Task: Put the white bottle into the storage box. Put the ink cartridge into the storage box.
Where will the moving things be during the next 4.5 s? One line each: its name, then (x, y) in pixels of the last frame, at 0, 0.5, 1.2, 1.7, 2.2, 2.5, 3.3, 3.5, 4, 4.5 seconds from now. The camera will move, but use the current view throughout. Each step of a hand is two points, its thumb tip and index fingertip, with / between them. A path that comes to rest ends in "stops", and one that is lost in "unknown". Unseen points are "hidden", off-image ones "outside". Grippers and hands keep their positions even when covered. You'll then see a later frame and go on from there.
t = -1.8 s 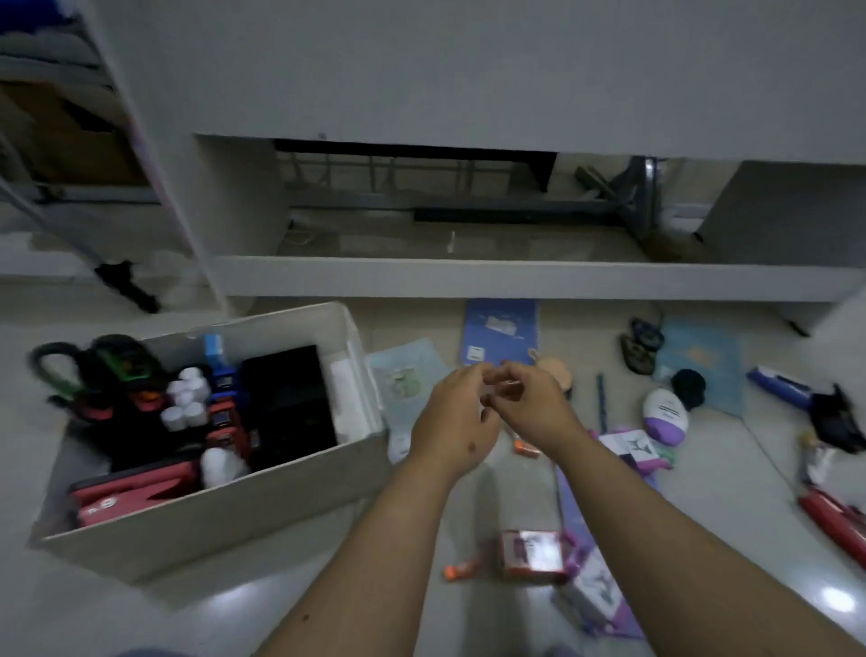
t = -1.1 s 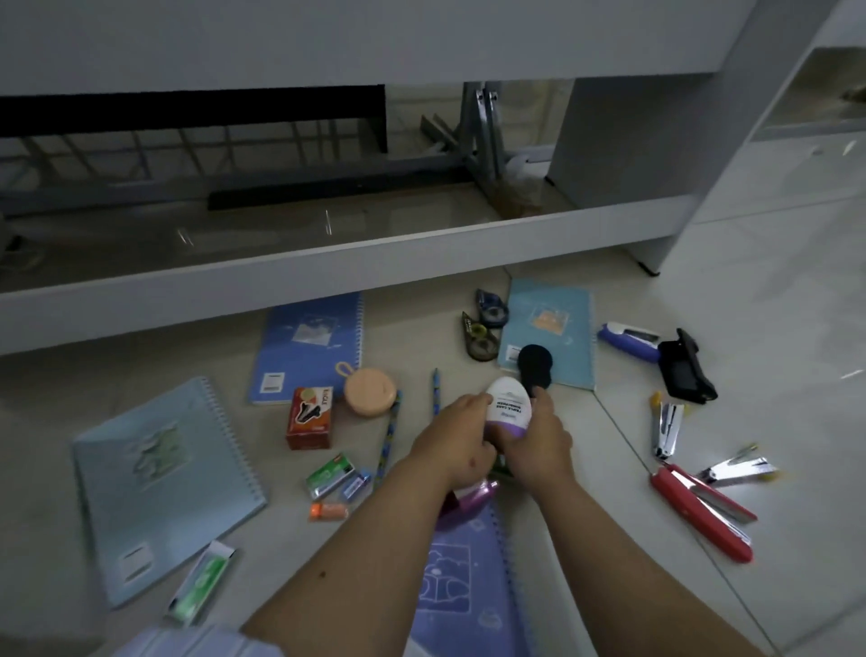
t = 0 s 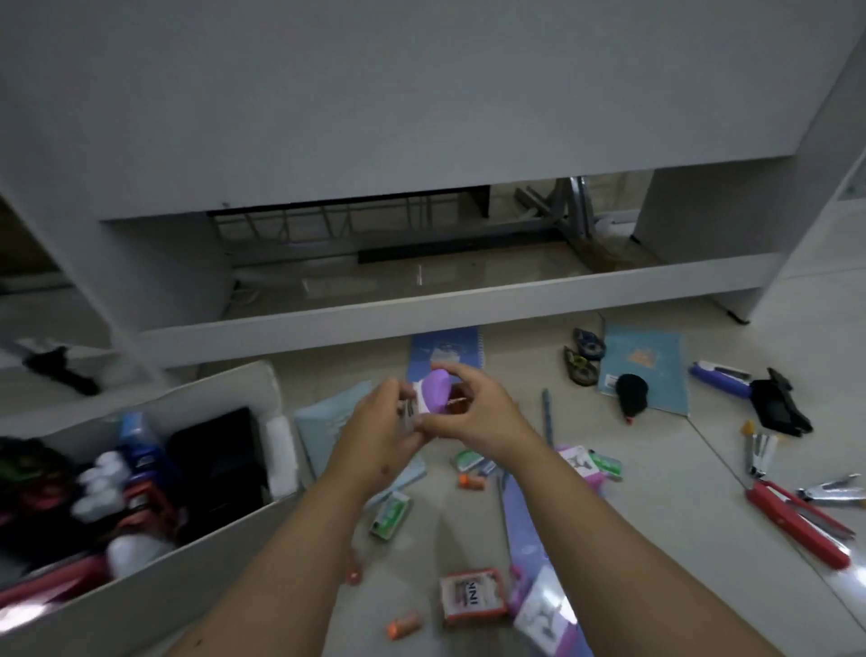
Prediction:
white bottle with purple cap: (432, 394) (130, 485) (147, 533) (142, 542) (151, 545) (158, 549) (173, 536) stops
red ink box with pen nib picture: (456, 413) (456, 413) (456, 413) (456, 413) (456, 413) (456, 413) (456, 413) (456, 413) (457, 413) (436, 394)
left hand: (437, 422)/(416, 400) (162, 502)/(167, 469) (128, 521)/(149, 482) (128, 503)/(132, 474) (127, 502)/(138, 475) (121, 503)/(136, 474) (285, 448)/(290, 415) (375, 432)/(377, 398) (447, 437)/(449, 412) (423, 419)/(422, 374)
right hand: (416, 419)/(425, 367) (171, 490)/(186, 425) (176, 528)/(178, 510) (169, 545)/(166, 517) (165, 561)/(170, 520) (169, 565)/(174, 522) (308, 434)/(311, 413) (391, 423)/(396, 400) (453, 432)/(448, 413) (425, 419)/(428, 375)

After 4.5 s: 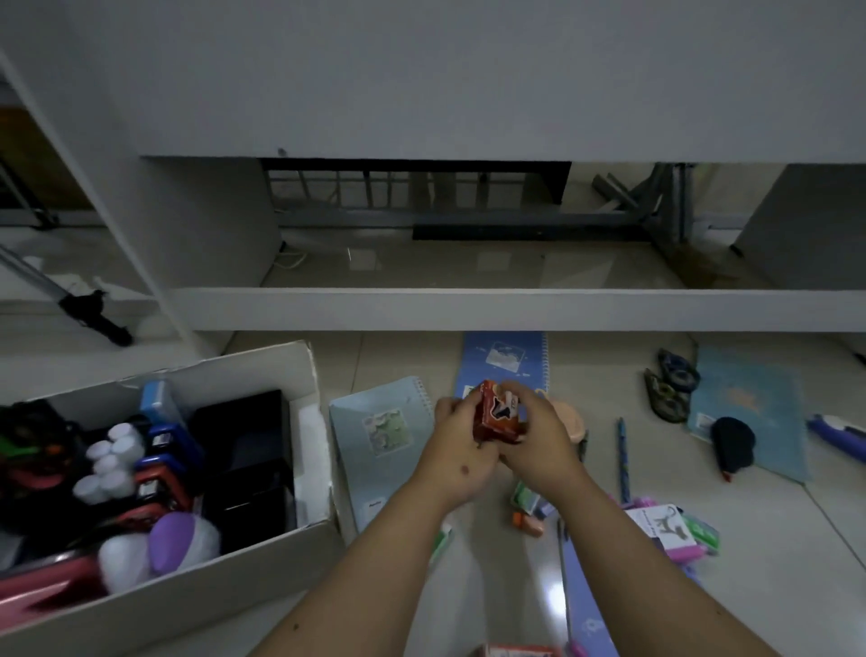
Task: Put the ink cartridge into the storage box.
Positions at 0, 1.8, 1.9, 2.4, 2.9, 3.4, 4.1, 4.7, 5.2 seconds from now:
red ink box with pen nib picture: (498, 412) (264, 418) stops
orange ink box with white label: (521, 650) (521, 650) (521, 650) (521, 650) (523, 655) outside (362, 468) (224, 404) (225, 408)
left hand: (481, 442)/(483, 385) (237, 472)/(245, 412) (241, 469)/(251, 415) (334, 438)/(355, 379) (557, 648)/(562, 569) outside/(529, 630) (356, 526)/(334, 427) (203, 435)/(200, 383) (191, 427)/(210, 404)
right hand: (483, 441)/(491, 387) (260, 415)/(264, 408) (269, 414)/(272, 398) (403, 432)/(403, 401) (599, 623)/(599, 553) outside/(532, 615) (346, 534)/(376, 501) (198, 423)/(216, 428) (212, 434)/(227, 411)

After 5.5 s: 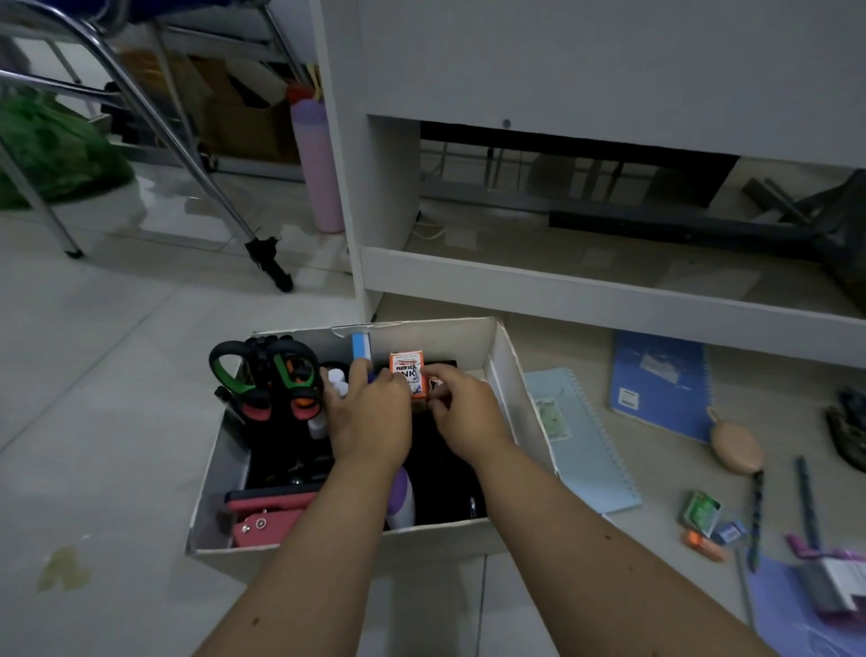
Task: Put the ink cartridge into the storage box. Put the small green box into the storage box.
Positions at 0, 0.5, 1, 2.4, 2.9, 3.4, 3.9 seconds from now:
orange ink box with white label: (407, 374) (406, 379) (400, 383) (402, 395) stops
small green and white box: (605, 538) (605, 538) (605, 538) (595, 540) (632, 537) (656, 540) (651, 541)
small green and white box: (701, 512) (701, 512) (701, 512) (701, 512) (701, 512) (692, 510) (696, 538)
left hand: (388, 391)/(401, 372) (395, 401)/(405, 390) (406, 418)/(408, 393) (592, 567)/(600, 537) (637, 535)/(618, 500) (657, 537)/(662, 509) (653, 533)/(653, 507)
right hand: (436, 402)/(417, 368) (431, 413)/(406, 386) (423, 419)/(411, 403) (577, 558)/(592, 503) (643, 573)/(640, 499) (677, 518)/(691, 490) (697, 548)/(686, 501)

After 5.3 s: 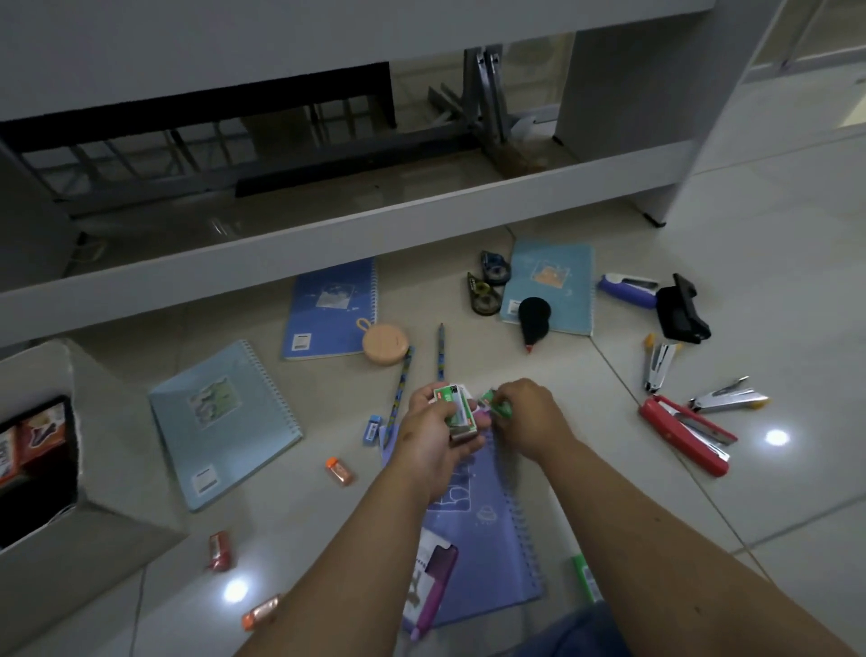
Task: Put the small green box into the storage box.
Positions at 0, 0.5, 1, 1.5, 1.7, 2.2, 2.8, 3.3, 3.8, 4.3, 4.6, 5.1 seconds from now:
small green and white box: (456, 413) (513, 424) (523, 466) (508, 483) (503, 494) (446, 487) (431, 479) (419, 478) (432, 478) (432, 471) stops
small green and white box: (452, 405) (512, 419) (521, 461) (506, 478) (496, 478) (473, 476) (447, 474) (442, 466) (430, 468) (431, 464) stops
small green and white box: (495, 402) (520, 391) (529, 469) (514, 486) (502, 491) (474, 501) (442, 513) (442, 513) (442, 513) (445, 486) stops
small green and white box: (586, 577) (586, 577) (594, 577) (562, 511) (512, 498) (450, 514) (475, 538) (475, 538) (475, 538) (475, 538) (479, 547) (473, 523)
left hand: (452, 404)/(455, 383) (504, 393)/(505, 394) (523, 450)/(519, 432) (508, 468)/(515, 440) (492, 454)/(509, 446) (435, 467)/(433, 455) (425, 490)/(430, 465) (426, 496)/(398, 453) (422, 466)/(415, 438) (428, 474)/(421, 447) (420, 495)/(425, 458) (423, 492)/(428, 457)
right hand: (492, 415)/(493, 408) (520, 406)/(523, 377) (569, 567)/(590, 525) (543, 479)/(545, 463) (487, 468)/(496, 435) (427, 484)/(445, 455) (451, 489)/(439, 451) (434, 490)/(432, 451) (436, 503)/(455, 455) (441, 497)/(460, 461) (450, 537)/(478, 483) (476, 512)/(474, 476)

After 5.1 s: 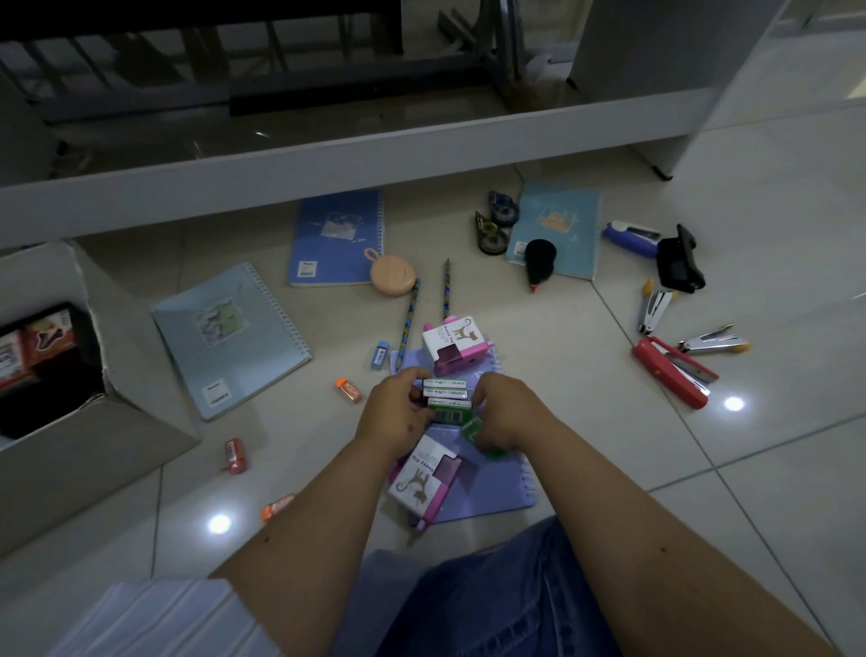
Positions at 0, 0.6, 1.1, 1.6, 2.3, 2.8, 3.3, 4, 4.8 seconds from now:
small green and white box: (445, 393) (444, 391) (448, 388) (439, 384) (86, 319) (10, 329) (19, 335) (38, 364) (40, 351)
small green and white box: (445, 385) (441, 383) (446, 380) (440, 375) (70, 306) hidden hidden hidden (13, 354)
small green and white box: (449, 406) (447, 400) (449, 397) (439, 394) (79, 333) hidden hidden hidden (47, 347)
small green and white box: (479, 436) (450, 414) (450, 409) (437, 404) (56, 352) outside hidden hidden (43, 344)
left hand: (430, 411)/(435, 380) (439, 421)/(443, 383) (426, 414)/(442, 377) (419, 406)/(432, 376) (99, 357)/(75, 306) outside outside outside/(6, 340) (10, 366)/(21, 342)
right hand: (479, 430)/(478, 400) (451, 413)/(451, 370) (451, 416)/(448, 365) (446, 408)/(443, 370) (111, 361)/(92, 296) outside/(8, 297) outside/(29, 334) outside/(30, 334) (19, 346)/(21, 333)

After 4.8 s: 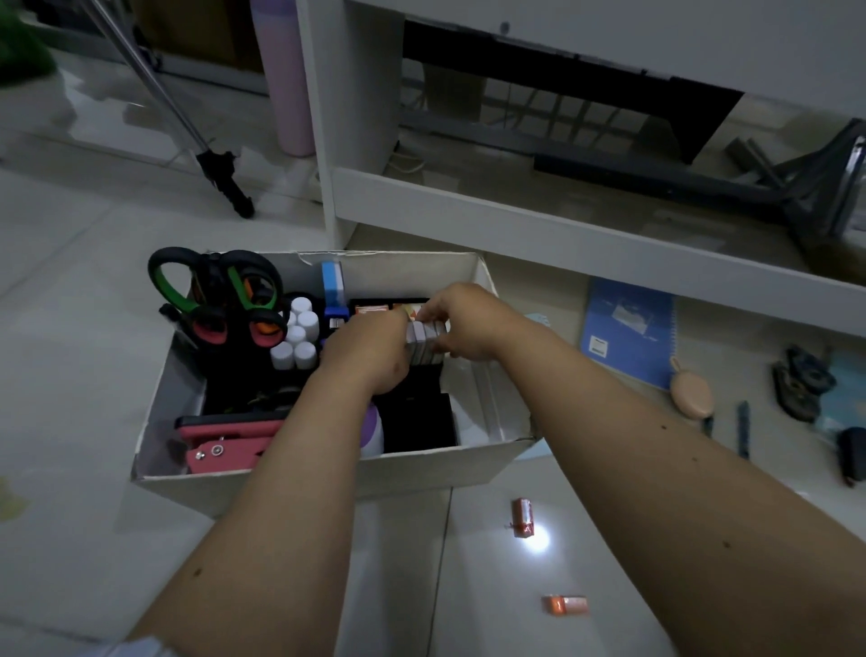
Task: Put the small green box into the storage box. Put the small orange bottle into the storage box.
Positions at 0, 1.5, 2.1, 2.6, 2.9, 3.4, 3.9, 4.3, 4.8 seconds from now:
small green and white box: (411, 339) hidden hidden hidden (402, 355) stops
small red-orange bottle: (522, 516) (522, 516) (522, 516) (522, 516) (522, 516) (533, 527) (557, 519) (577, 512) (603, 503)
small orange bottle: (566, 604) (566, 604) (566, 604) (566, 604) (566, 604) (566, 604) (570, 607) (608, 577) (617, 522)
left hand: (404, 347)/(406, 325) (394, 359)/(391, 334) (397, 351)/(397, 343) (472, 344)/(475, 332) (573, 484)/(581, 518) (504, 521)/(516, 535) (543, 527)/(562, 525) (617, 557)/(625, 544) (622, 484)/(631, 487)
right hand: (425, 335)/(415, 319) (408, 354)/(400, 346) (441, 343)/(428, 348) (521, 343)/(504, 330) (578, 455)/(559, 441) (532, 530)/(521, 500) (574, 622)/(564, 564) (608, 562)/(597, 503) (628, 487)/(639, 473)

